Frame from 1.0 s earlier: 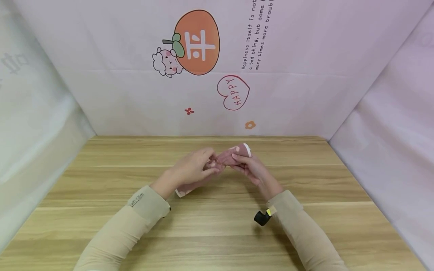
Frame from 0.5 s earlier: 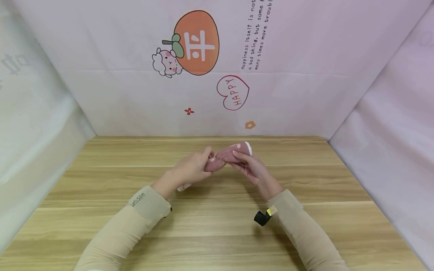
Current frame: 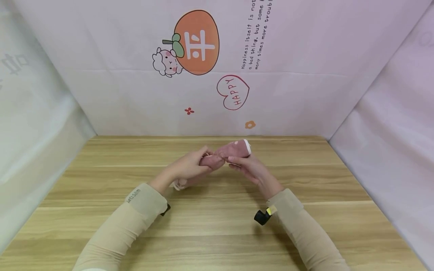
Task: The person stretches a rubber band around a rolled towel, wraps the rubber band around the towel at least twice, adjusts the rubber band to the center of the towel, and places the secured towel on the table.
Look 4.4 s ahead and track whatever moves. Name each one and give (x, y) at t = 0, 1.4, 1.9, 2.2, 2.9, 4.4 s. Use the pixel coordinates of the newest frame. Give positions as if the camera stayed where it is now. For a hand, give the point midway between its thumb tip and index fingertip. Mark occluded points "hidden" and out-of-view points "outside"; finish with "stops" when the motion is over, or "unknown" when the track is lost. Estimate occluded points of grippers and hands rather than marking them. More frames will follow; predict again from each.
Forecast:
rolled pink towel: (212, 163) (213, 170) (212, 171) (212, 171) (212, 171) (218, 169)

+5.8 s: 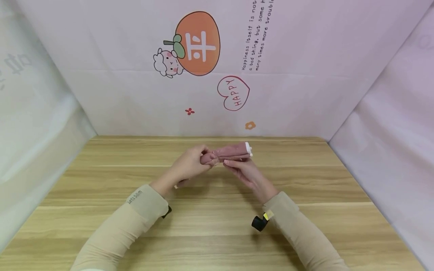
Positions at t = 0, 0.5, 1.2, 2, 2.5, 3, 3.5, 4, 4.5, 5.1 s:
rolled pink towel: (212, 159) (214, 164) (214, 167) (212, 172) (211, 173) (218, 171) (221, 167) (218, 162) (216, 161) (217, 166)

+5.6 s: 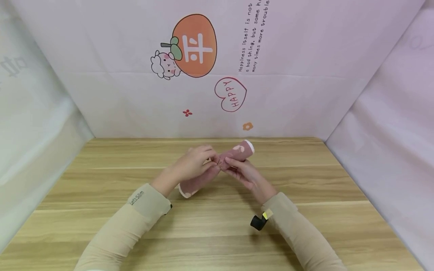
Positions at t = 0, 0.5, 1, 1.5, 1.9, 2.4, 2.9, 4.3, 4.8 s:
rolled pink towel: (216, 169) (214, 172) (213, 170) (215, 169) (217, 168) (218, 164) (215, 165) (210, 175) (211, 176)
thin rubber band: (218, 164) (217, 167) (216, 165) (217, 164) (219, 163) (221, 162) (218, 163) (214, 175) (215, 176)
left hand: (221, 164) (221, 170) (217, 166) (217, 164) (220, 165) (220, 165) (213, 169) (203, 177) (197, 178)
right hand: (230, 159) (229, 162) (228, 160) (230, 158) (232, 159) (234, 159) (234, 159) (244, 170) (246, 175)

